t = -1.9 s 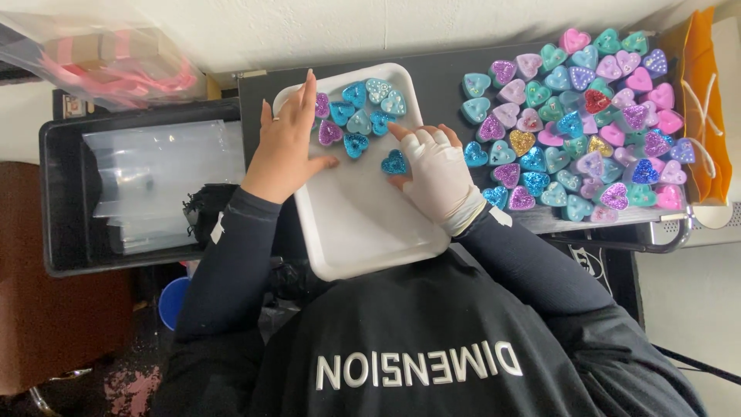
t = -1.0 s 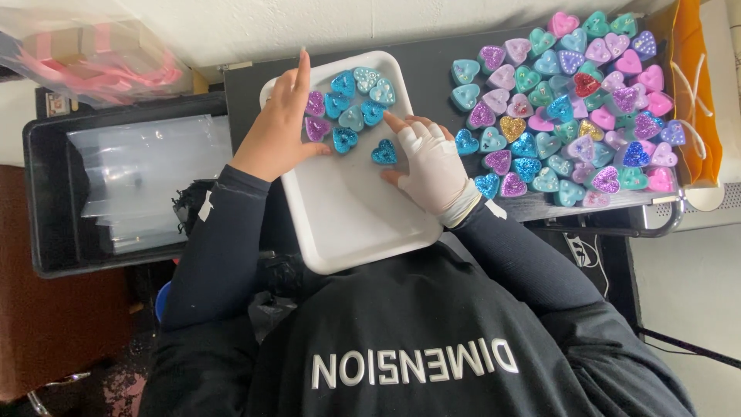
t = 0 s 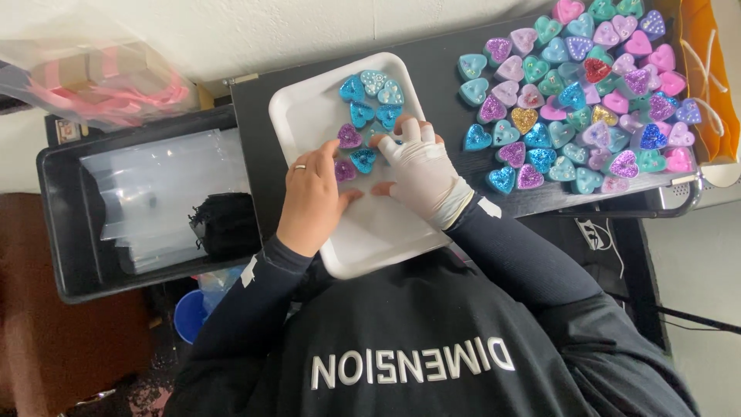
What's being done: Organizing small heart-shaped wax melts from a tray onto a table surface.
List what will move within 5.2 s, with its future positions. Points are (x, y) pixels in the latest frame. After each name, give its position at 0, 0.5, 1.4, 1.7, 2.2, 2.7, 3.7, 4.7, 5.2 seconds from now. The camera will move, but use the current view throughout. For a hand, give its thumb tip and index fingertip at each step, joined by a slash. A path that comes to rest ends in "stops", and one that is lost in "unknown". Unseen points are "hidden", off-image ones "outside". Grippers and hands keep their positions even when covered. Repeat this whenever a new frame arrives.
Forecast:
purple glitter heart wax melt: (344, 170) (352, 190) (359, 200) (360, 197) (375, 187) (418, 183) (421, 180) (563, 48) (557, 57)
purple glitter heart wax melt: hidden hidden hidden hidden (359, 196) (402, 194) (403, 190) hidden hidden
blue glitter heart wax melt: (364, 160) (370, 166) (392, 197) (403, 202) (660, 64) (624, 49) (604, 56) stops
blue glitter heart wax melt: hidden hidden hidden hidden (650, 67) hidden hidden (633, 57) (633, 57)
left hand: (355, 192)/(335, 141) (362, 206)/(353, 165) (352, 217)/(361, 188) (354, 217)/(358, 183) (377, 206)/(371, 172) (421, 202)/(412, 167) (423, 200)/(417, 164) (546, 70)/(557, 36) (545, 77)/(557, 31)
right hand: (378, 195)/(373, 142) (375, 189)/(367, 142) (402, 203)/(382, 186) (402, 209)/(383, 191) (615, 86)/(629, 49) (599, 75)/(596, 39) (636, 74)/(606, 46) (636, 176)/(644, 140) (622, 190)/(631, 153)

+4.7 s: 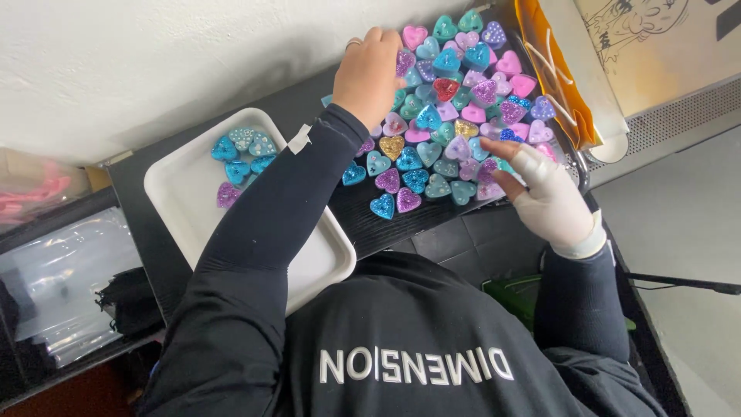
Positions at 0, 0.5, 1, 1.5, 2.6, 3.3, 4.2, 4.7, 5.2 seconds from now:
purple glitter heart wax melt: (404, 61) (402, 71) (390, 75) stops
blue heart wax melt: (237, 171) (237, 171) (237, 171) (237, 171) (256, 200) (331, 211) (293, 227) (287, 231) (313, 230)
pale teal heart wax melt: (250, 186) (250, 186) (250, 186) (250, 186) (272, 214) (348, 233) (551, 136) (534, 121) (525, 120)
left hand: (400, 84)/(394, 51) (402, 91)/(392, 47) (249, 207)/(199, 151) (292, 200)/(215, 153) (291, 230)/(270, 196) (355, 253)/(339, 211) (311, 234)/(296, 215) (305, 238)/(291, 218) (330, 242)/(323, 219)
right hand: (492, 176)/(483, 142) (485, 191)/(480, 155) (451, 204)/(436, 177) (405, 231)/(388, 209) (420, 237)/(408, 214) (351, 239)/(336, 196) (536, 149)/(563, 106) (524, 139)/(538, 106) (554, 137)/(570, 114)

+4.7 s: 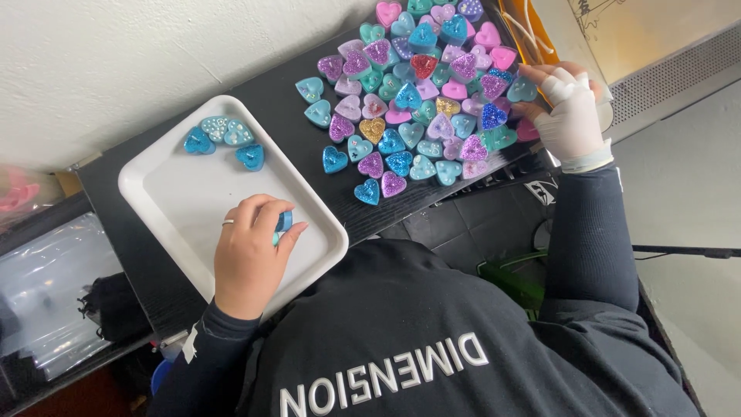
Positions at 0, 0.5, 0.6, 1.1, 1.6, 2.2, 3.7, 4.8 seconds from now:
blue heart wax melt: (284, 220) (311, 214) (332, 217) (380, 235) (480, 110) (467, 107) stops
left hand: (303, 228)/(286, 208) (329, 228)/(320, 204) (351, 233)/(349, 202) (389, 257)/(397, 198) (334, 243)/(317, 194) (326, 246)/(309, 200) (358, 239)/(361, 201) (310, 239)/(244, 196)
right hand: (514, 112)/(525, 76) (544, 105)/(557, 80) (500, 147)/(506, 118) (398, 227)/(387, 200) (492, 109)/(493, 89) (473, 101)/(461, 86) (364, 233)/(341, 192) (440, 121)/(434, 71)

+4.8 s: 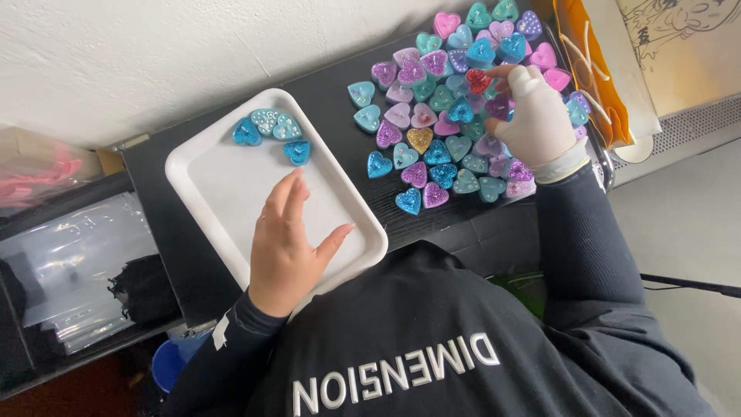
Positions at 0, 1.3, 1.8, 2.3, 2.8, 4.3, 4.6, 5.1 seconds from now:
blue heart wax melt: (298, 152) (292, 149) (308, 185) hidden hidden hidden hidden hidden
blue heart wax melt: (247, 132) (253, 131) (274, 150) hidden hidden hidden hidden hidden
pearl-studded teal heart wax melt: (264, 120) (264, 120) (279, 119) (277, 164) (276, 170) (290, 171) (291, 177) (297, 187)
light blue beaded heart wax melt: (286, 129) (281, 131) (294, 171) (306, 187) (319, 203) (318, 204) (401, 172) (549, 52)
left hand: (349, 230)/(300, 179) (271, 160)/(242, 90) (279, 164)/(279, 95) (286, 195)/(291, 137) (289, 186)/(286, 157) (301, 182)/(295, 151) (302, 187)/(298, 155) (309, 200)/(302, 164)
right hand: (487, 127)/(490, 76) (301, 170)/(279, 100) (318, 204)/(284, 146) (329, 212)/(300, 192) (342, 212)/(308, 207) (341, 216)/(308, 209) (423, 175)/(388, 152) (562, 71)/(543, 37)

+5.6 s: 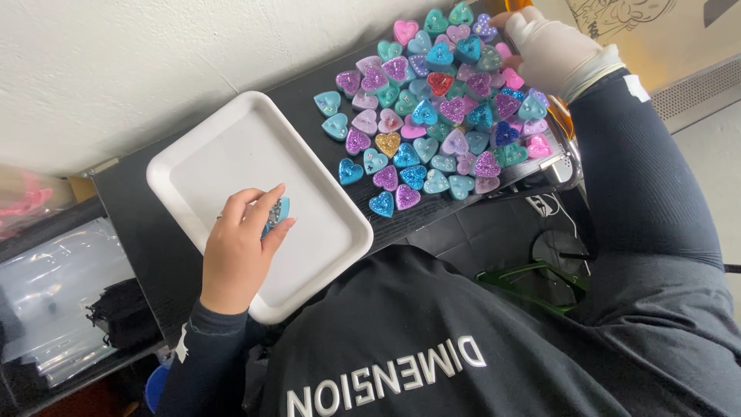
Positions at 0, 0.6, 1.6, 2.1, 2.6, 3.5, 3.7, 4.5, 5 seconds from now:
blue heart wax melt: hidden hidden (435, 117) (417, 84) (414, 81) (412, 87) stops
blue heart wax melt: hidden hidden hidden hidden hidden (341, 230) (325, 240) (334, 229) (376, 213)
pearl-studded teal heart wax melt: (277, 212) (390, 225) (345, 235) (315, 228) (319, 230) (429, 81) (427, 51) (414, 44) (414, 44)
left hand: (292, 222)/(281, 188) (397, 239)/(400, 201) (355, 251)/(355, 210) (335, 239)/(319, 196) (339, 242)/(321, 194) (381, 239)/(349, 167) (361, 243)/(327, 179) (364, 231)/(338, 170) (427, 221)/(446, 182)
right hand: (510, 60)/(500, 23) (366, 157)/(351, 148) (438, 147)/(428, 104) (404, 108)/(416, 59) (405, 104)/(423, 49) (444, 79)/(430, 62) (436, 41)/(427, 29) (415, 34)/(414, 24) (412, 218)/(396, 198)

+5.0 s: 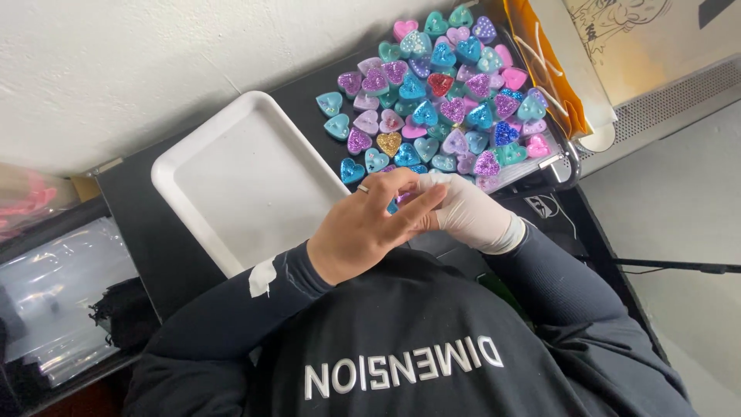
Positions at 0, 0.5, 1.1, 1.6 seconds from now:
blue heart wax melt: (373, 217) (408, 204) (459, 10) (456, 18)
left hand: (424, 227)/(444, 189) (420, 269)/(434, 202) (278, 245)/(239, 211) (258, 244)/(223, 220)
right hand: (409, 222)/(394, 201) (422, 231)/(408, 199) (457, 20)/outside (456, 27)/outside

